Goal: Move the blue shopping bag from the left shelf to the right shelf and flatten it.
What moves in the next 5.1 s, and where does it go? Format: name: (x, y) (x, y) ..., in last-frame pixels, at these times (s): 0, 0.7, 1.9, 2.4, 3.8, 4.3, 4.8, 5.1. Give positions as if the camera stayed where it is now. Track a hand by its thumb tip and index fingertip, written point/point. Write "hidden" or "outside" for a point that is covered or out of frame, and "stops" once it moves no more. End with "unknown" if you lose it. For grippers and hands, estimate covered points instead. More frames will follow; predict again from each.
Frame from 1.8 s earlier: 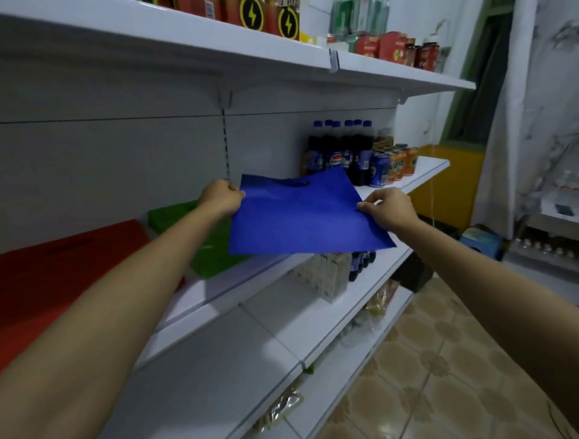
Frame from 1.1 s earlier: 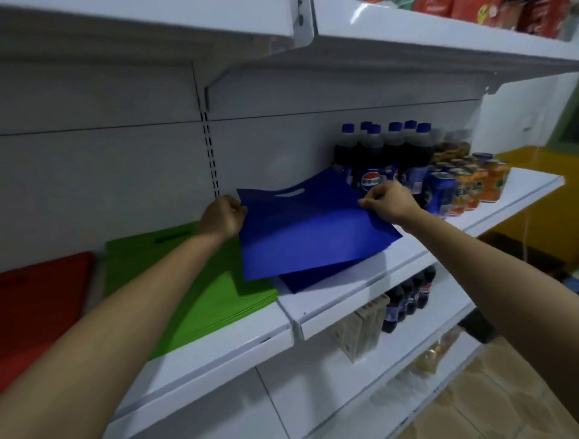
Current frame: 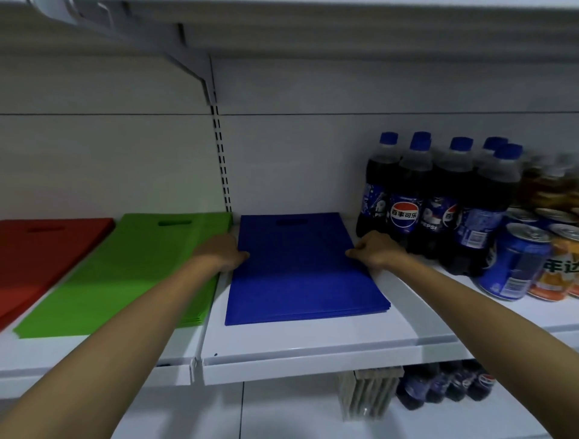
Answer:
blue shopping bag: (299, 264) (296, 246) stops
left hand: (249, 252)/(231, 258) (227, 233)/(213, 224) unknown
right hand: (344, 251)/(359, 262) (328, 218)/(338, 225) unknown

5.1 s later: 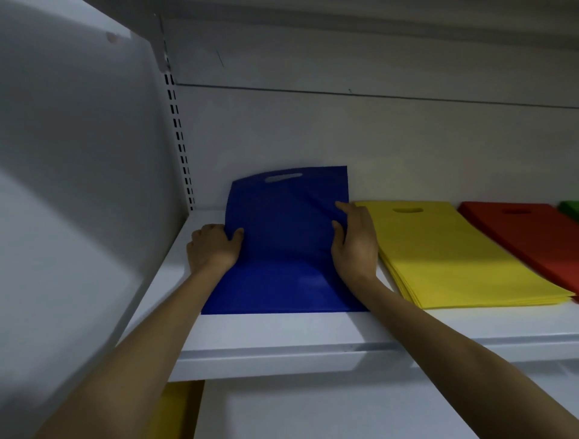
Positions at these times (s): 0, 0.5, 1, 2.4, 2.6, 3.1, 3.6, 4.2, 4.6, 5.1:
blue shopping bag: (288, 243) (288, 244) (379, 199) outside outside outside outside outside outside outside
left hand: (240, 225)/(228, 237) (227, 201)/(230, 213) (308, 154)/(308, 164) outside outside outside outside outside outside outside
right hand: (340, 221)/(340, 202) (349, 212)/(376, 195) (454, 169)/(443, 179) outside outside outside outside outside outside outside

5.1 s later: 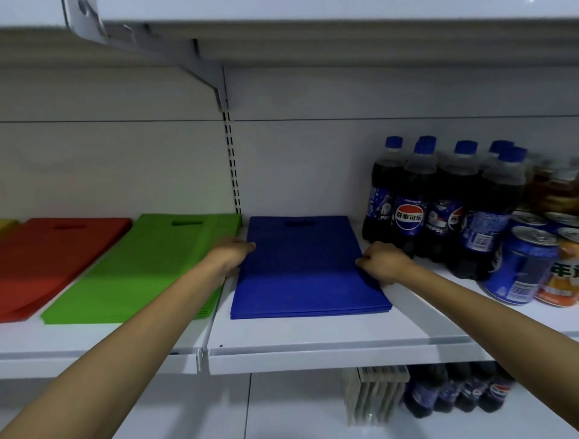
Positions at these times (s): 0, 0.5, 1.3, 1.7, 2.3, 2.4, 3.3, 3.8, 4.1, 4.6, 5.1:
blue shopping bag: (305, 264) (307, 252) stops
left hand: (255, 244)/(252, 247) (162, 218)/(157, 196) unknown
right hand: (356, 259)/(370, 271) (246, 219)/(247, 188) outside unknown

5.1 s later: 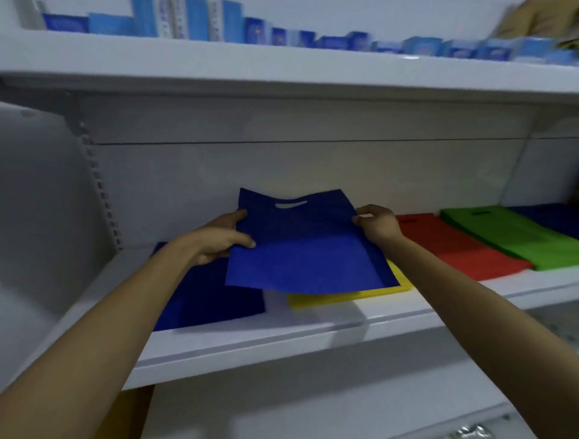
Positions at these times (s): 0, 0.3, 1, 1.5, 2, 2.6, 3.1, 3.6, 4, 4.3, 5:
blue shopping bag: (303, 244) (443, 269) outside outside outside outside outside outside outside stops
left hand: (259, 244)/(250, 211) (399, 263)/(387, 226) outside outside outside (572, 198)/(558, 194) (561, 224)/(547, 225) (554, 224)/(557, 225) (558, 223)/(568, 223) (553, 211)/(553, 213) (551, 218)/(524, 200)
right hand: (356, 216)/(355, 213) (517, 262)/(500, 245) outside outside outside outside outside outside outside outside (564, 204)/(542, 184)

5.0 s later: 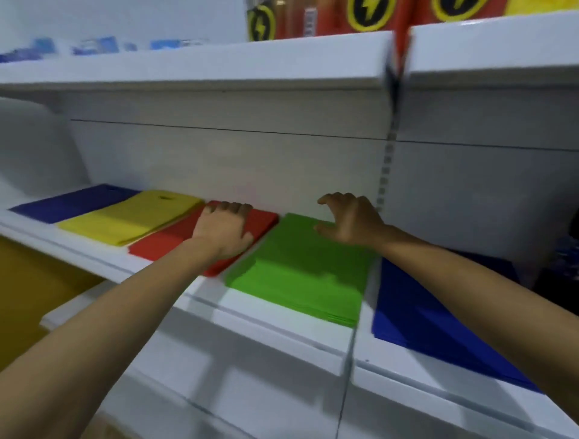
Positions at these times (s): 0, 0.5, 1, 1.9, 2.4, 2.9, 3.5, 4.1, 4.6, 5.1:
blue shopping bag: (75, 203) (75, 203) (75, 203) (75, 203) (75, 203) (72, 208) (65, 202) (89, 186) (131, 213) (170, 319)
left hand: (252, 231)/(246, 204) outside outside outside (41, 196)/(35, 200) (59, 194)/(46, 198) (51, 188)/(39, 189) (68, 171)/(72, 179) (114, 181)/(120, 192) (156, 245)/(163, 256)
right hand: (311, 227)/(317, 197) outside/(6, 216) outside (18, 219)/(33, 198) (82, 201)/(103, 203) (88, 202)/(95, 206) (91, 189)/(82, 196) (97, 177)/(105, 185) (124, 214)/(143, 223) (148, 393)/(172, 405)

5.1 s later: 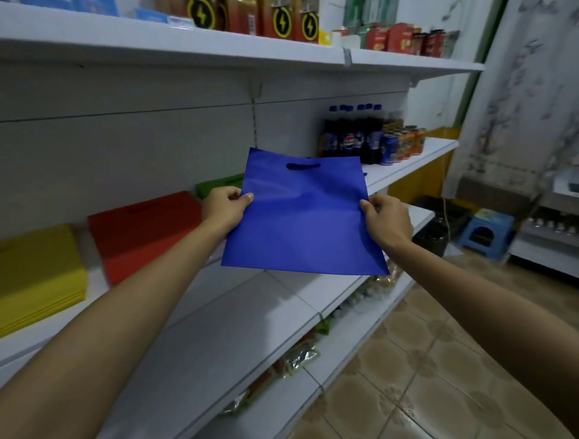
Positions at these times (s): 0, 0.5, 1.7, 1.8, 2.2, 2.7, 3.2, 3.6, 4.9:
blue shopping bag: (305, 215) (354, 177) (319, 181) (319, 182) (315, 183) (314, 182) (313, 184) (313, 184) hidden
left hand: (252, 192)/(251, 203) (309, 161)/(305, 171) (294, 177)/(293, 176) (294, 179)/(292, 178) (294, 179)/(295, 181) (300, 178)/(299, 180) (293, 166)/(282, 159) (265, 174)/(248, 162) outside
right hand: (365, 197)/(363, 205) (400, 156)/(399, 164) (335, 163)/(343, 168) (334, 165)/(342, 168) (331, 167)/(335, 173) (331, 166)/(337, 172) (314, 156)/(309, 149) (288, 162)/(279, 153) outside

